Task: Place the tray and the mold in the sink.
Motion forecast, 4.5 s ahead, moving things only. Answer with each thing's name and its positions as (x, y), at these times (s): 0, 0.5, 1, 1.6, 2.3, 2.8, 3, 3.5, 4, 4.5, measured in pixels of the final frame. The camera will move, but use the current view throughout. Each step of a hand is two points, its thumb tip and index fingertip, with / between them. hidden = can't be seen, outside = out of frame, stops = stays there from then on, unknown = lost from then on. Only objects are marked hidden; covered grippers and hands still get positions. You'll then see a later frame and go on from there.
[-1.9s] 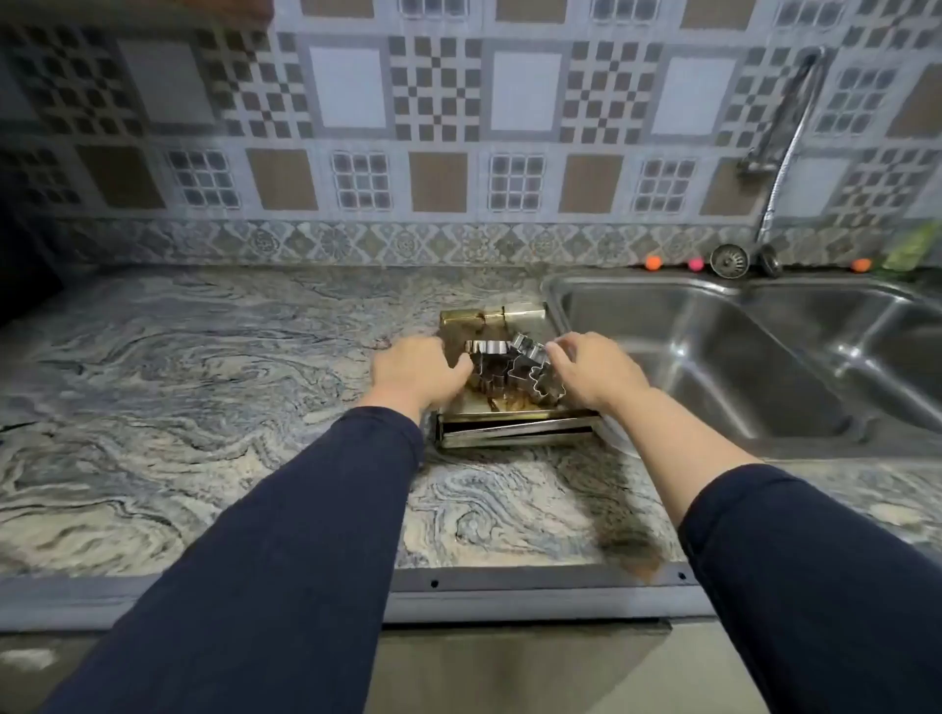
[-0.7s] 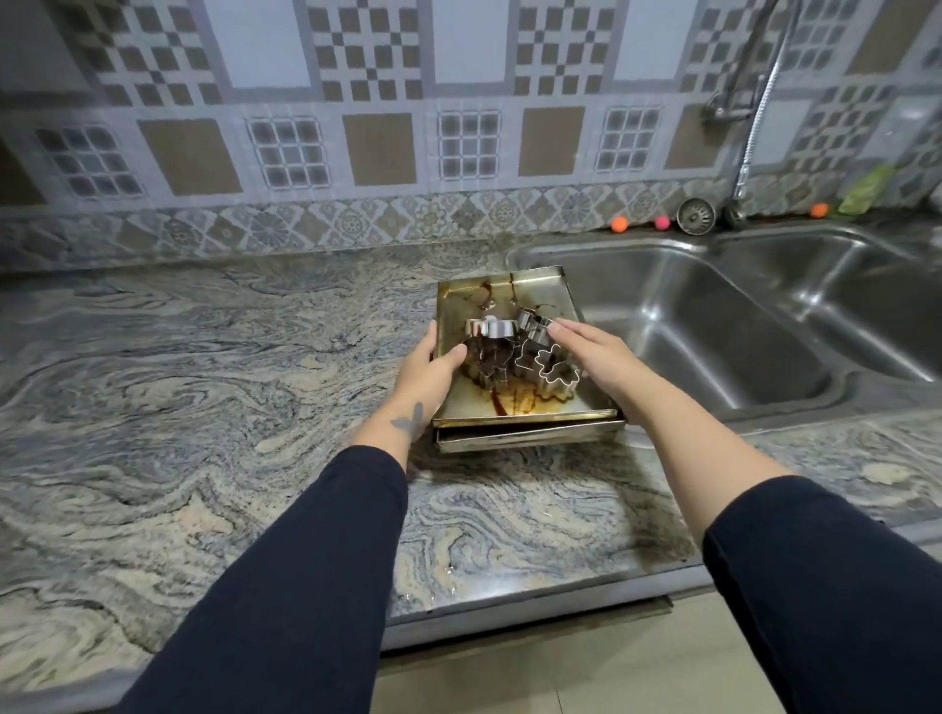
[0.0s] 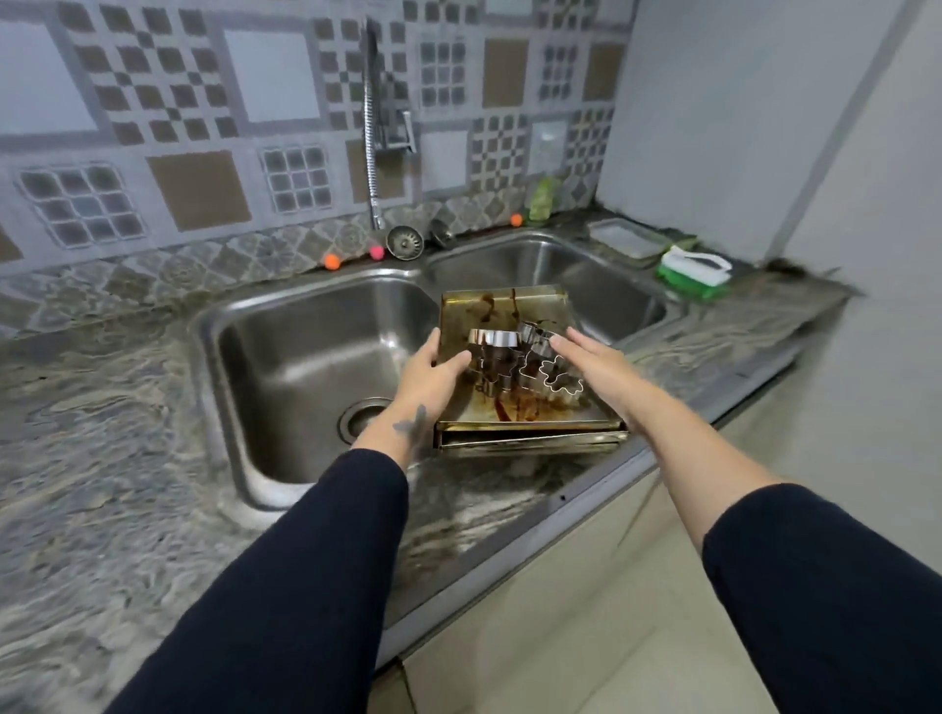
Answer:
stained metal baking tray: (518, 358) (596, 302) (575, 287) (562, 336) stops
bunch of metal cookie molds: (523, 361) (604, 302) (582, 284) (573, 331) (571, 335) (566, 323) (544, 283) (517, 295) (534, 286) (538, 288)
left hand: (467, 355)/(446, 329) (563, 297)/(543, 279) (552, 284)/(533, 277) (549, 339)/(527, 335) (577, 358)/(544, 329) (567, 346)/(541, 317) (542, 303)/(521, 272) (510, 310)/(496, 289) (526, 303)/(519, 295) (555, 357)/(543, 359)
right hand: (548, 337)/(562, 324) (627, 280)/(632, 277) (595, 266)/(595, 268) (575, 322)/(567, 316) (583, 353)/(556, 332) (578, 337)/(562, 324) (554, 296)/(541, 281) (518, 302)/(513, 290) (539, 291)/(529, 281) (589, 329)/(581, 324)

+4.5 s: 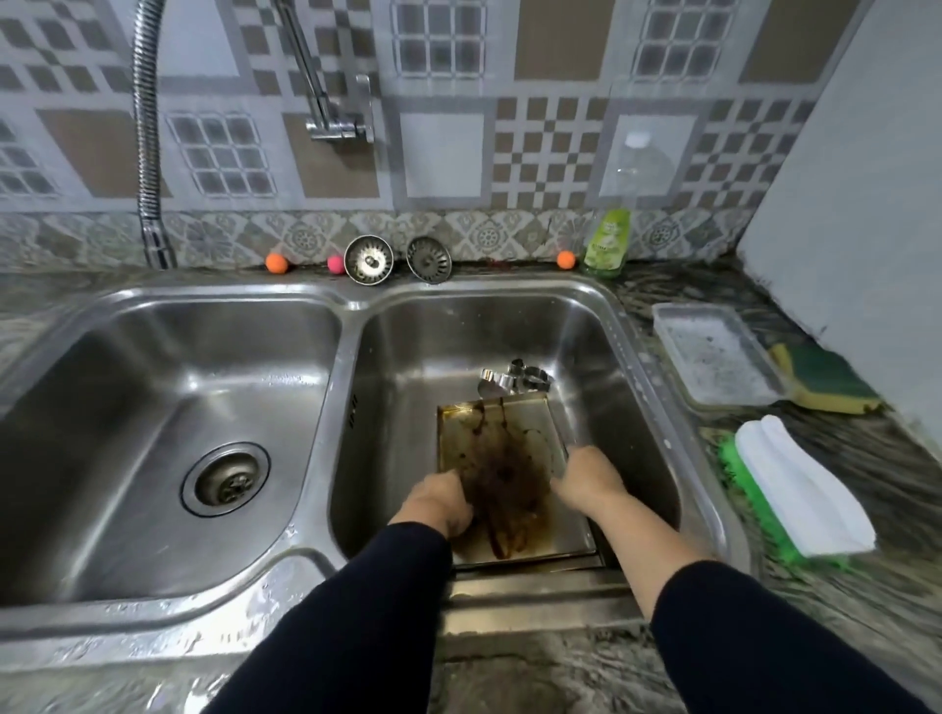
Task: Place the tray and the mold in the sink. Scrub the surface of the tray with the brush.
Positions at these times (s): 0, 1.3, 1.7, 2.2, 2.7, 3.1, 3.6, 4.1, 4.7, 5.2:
stained metal baking tray: (505, 476) (566, 320) (582, 329) (561, 347) (567, 364) (584, 343) (562, 330) (550, 331) (546, 327) (498, 316)
white scrub brush with green bristles: (795, 490) (795, 490) (753, 478) (705, 344) (696, 339) (604, 287) (588, 260) (548, 270) (529, 251) (498, 294)
left hand: (473, 505)/(468, 493) (498, 317)/(493, 271) (509, 324)/(505, 283) (493, 334)/(490, 288) (497, 352)/(487, 315) (513, 338)/(507, 281) (490, 341)/(491, 266) (486, 333)/(486, 260) (485, 326)/(482, 254) (441, 317)/(433, 253)
right hand: (557, 481)/(562, 460) (734, 413)/(756, 379) (749, 456)/(775, 397) (696, 316)/(714, 280) (683, 313)/(705, 273) (597, 273)/(618, 220) (582, 236)/(608, 184) (543, 249)/(568, 196) (521, 231)/(545, 175) (487, 280)/(499, 218)

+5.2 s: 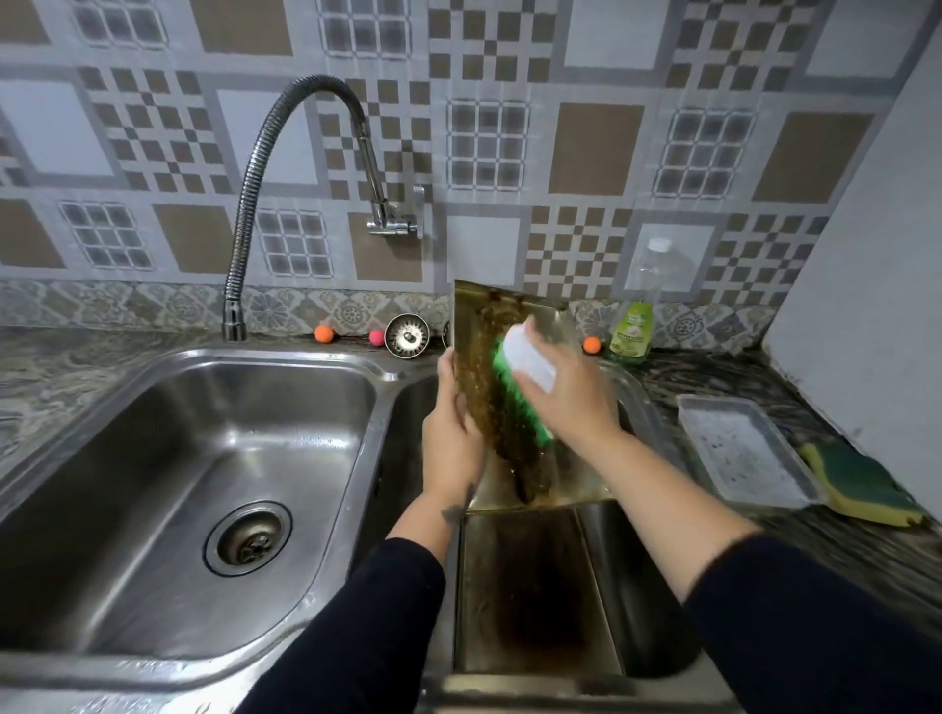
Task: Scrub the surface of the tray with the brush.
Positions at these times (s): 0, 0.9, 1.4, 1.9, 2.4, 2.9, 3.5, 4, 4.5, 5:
stained metal baking tray: (525, 402) (520, 403) (498, 423) (511, 376) (562, 394) (561, 418) (545, 432) (330, 439) (271, 527) (273, 545)
white scrub brush with green bristles: (525, 377) (536, 312) (564, 291) (539, 318) (533, 288) (557, 321) (617, 288) (447, 306) (443, 431) (456, 475)
left hand: (472, 398)/(470, 341) (513, 422)/(495, 359) (447, 376)/(413, 339) (453, 332)/(425, 295) (486, 343)/(471, 305) (507, 366)/(485, 315) (519, 378)/(505, 331) (317, 389)/(284, 349) (253, 507)/(228, 471) (257, 541)/(239, 504)
right hand: (516, 366)/(530, 311) (497, 321)/(565, 273) (554, 312)/(575, 290) (536, 336)/(552, 262) (525, 295)/(540, 223) (532, 310)/(588, 255) (590, 296)/(636, 254) (431, 291)/(474, 265) (436, 451)/(458, 378) (444, 490)/(466, 419)

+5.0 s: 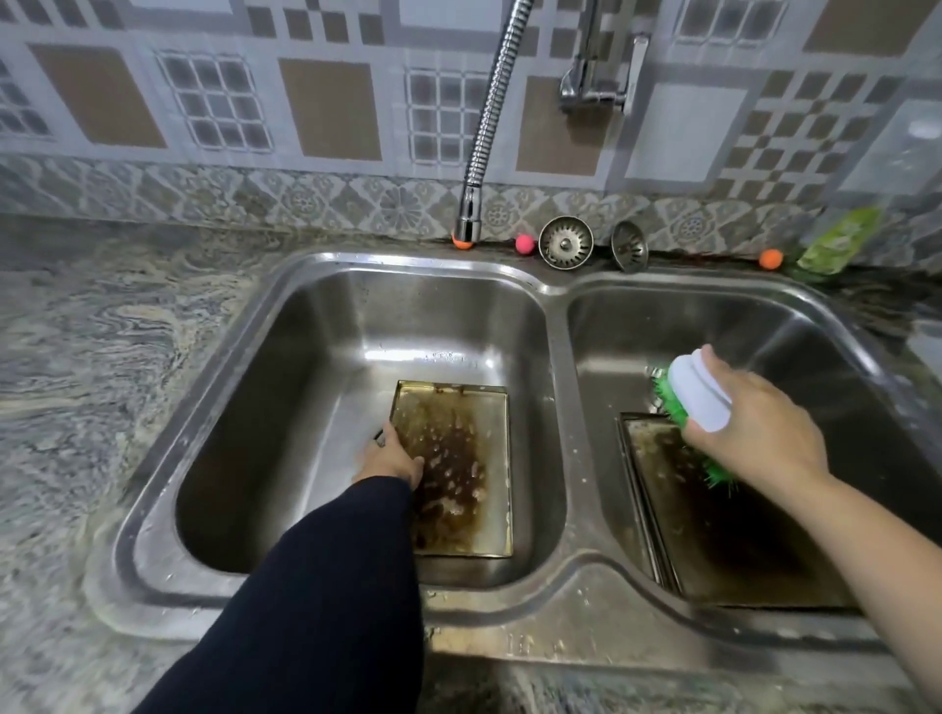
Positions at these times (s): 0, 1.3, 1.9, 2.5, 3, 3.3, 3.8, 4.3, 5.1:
stained metal baking tray: (449, 465) (491, 476) stops
stained metal baking tray: (729, 511) (719, 505) (742, 490) (768, 342) (798, 310) (858, 329) (852, 329) (824, 321) (834, 333)
white scrub brush with green bristles: (696, 405) outside (933, 310) (811, 378) (834, 304) (888, 252) (805, 234) (810, 258) outside
left hand: (422, 460)/(390, 422) (662, 509)/(641, 468) (675, 465)/(651, 405) (686, 327)/(677, 265) (696, 323)/(703, 234) (738, 329)/(753, 240) (732, 322)/(740, 236) (719, 332)/(740, 231) (764, 294)/(706, 233)
right hand: (684, 420)/(704, 343) outside (922, 324)/outside (796, 384)/(841, 318) (827, 298)/(882, 235) (881, 245)/outside (794, 231)/(836, 148) (800, 254)/(851, 180) outside

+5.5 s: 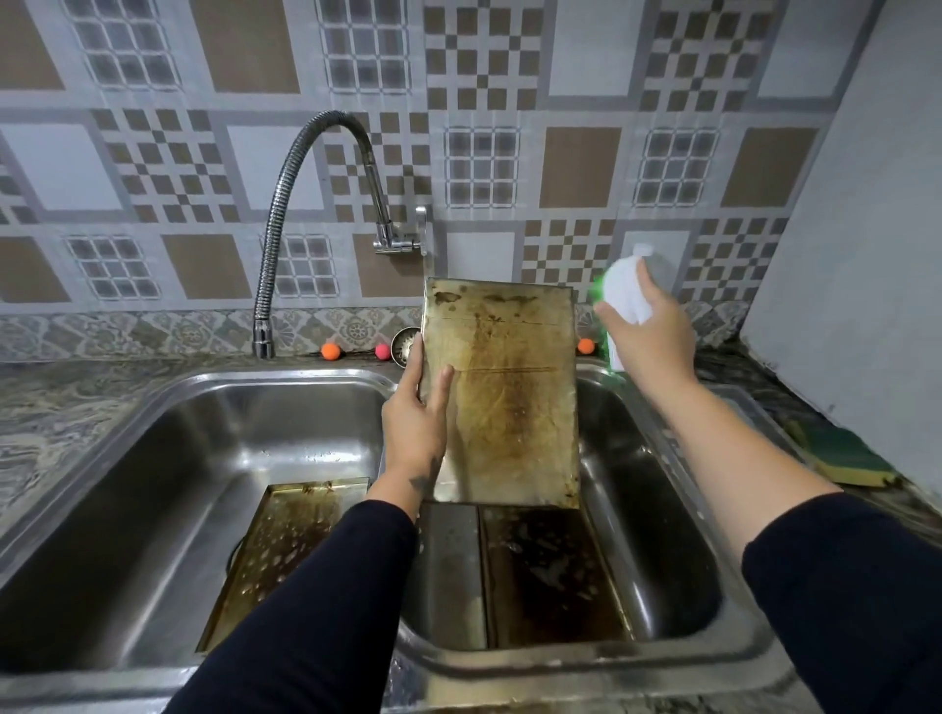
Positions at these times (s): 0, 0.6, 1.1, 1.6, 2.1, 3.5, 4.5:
stained metal baking tray: (502, 392) (548, 386) (503, 359) (508, 372) (383, 430) (290, 557) (276, 558)
white scrub brush with green bristles: (621, 302) (541, 335) (533, 351) (559, 300) (442, 300) (473, 455) (720, 418)
left hand: (451, 365)/(420, 331) (487, 362)/(468, 323) (461, 342)/(442, 304) (502, 403)/(496, 345) (352, 392)/(323, 355) (269, 522)/(280, 510) (511, 555)/(504, 547)
right hand: (601, 297)/(643, 254) (533, 348)/(559, 276) (522, 355)/(560, 291) (509, 303)/(570, 265) (445, 311)/(464, 284) (457, 471)/(473, 408) (706, 423)/(714, 382)

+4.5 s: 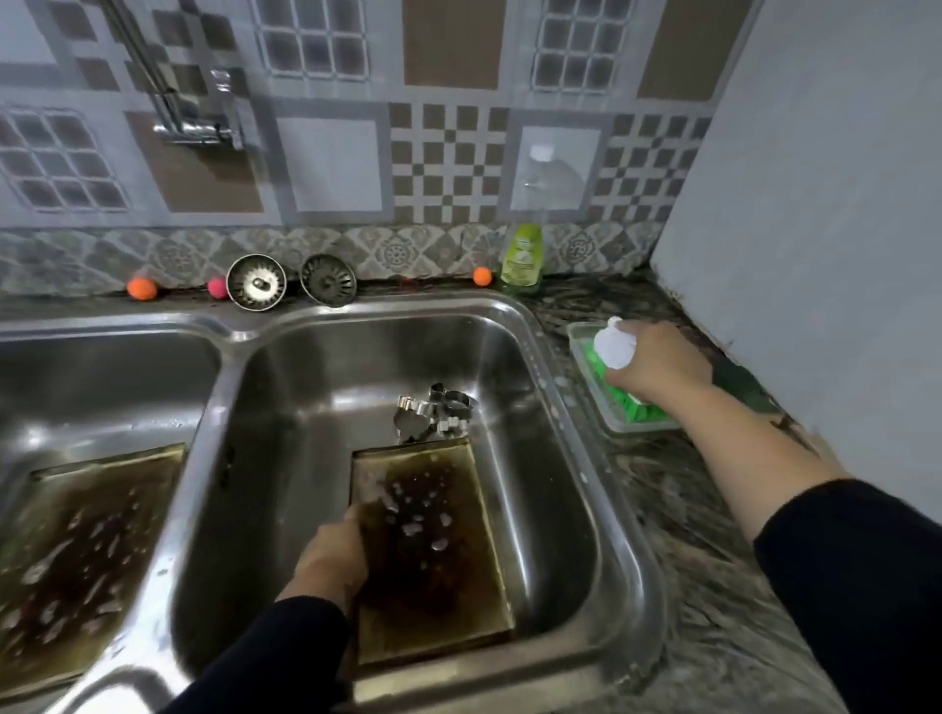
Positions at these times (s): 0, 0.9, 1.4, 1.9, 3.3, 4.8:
stained metal baking tray: (427, 545) (407, 487) (362, 375) (361, 389) (324, 403) (406, 362)
white scrub brush with green bristles: (617, 364) (461, 404) (393, 289) (334, 282) (357, 253) (380, 206)
left hand: (382, 531)/(377, 519) (338, 458)/(325, 406) (275, 362)/(254, 292) (277, 391)/(250, 300) (299, 413)/(266, 318) (307, 301)/(268, 242)
right hand: (601, 370)/(614, 321) (456, 427)/(457, 349) (393, 304)/(400, 222) (334, 301)/(340, 207) (288, 274)/(384, 202) (364, 224)/(388, 101)

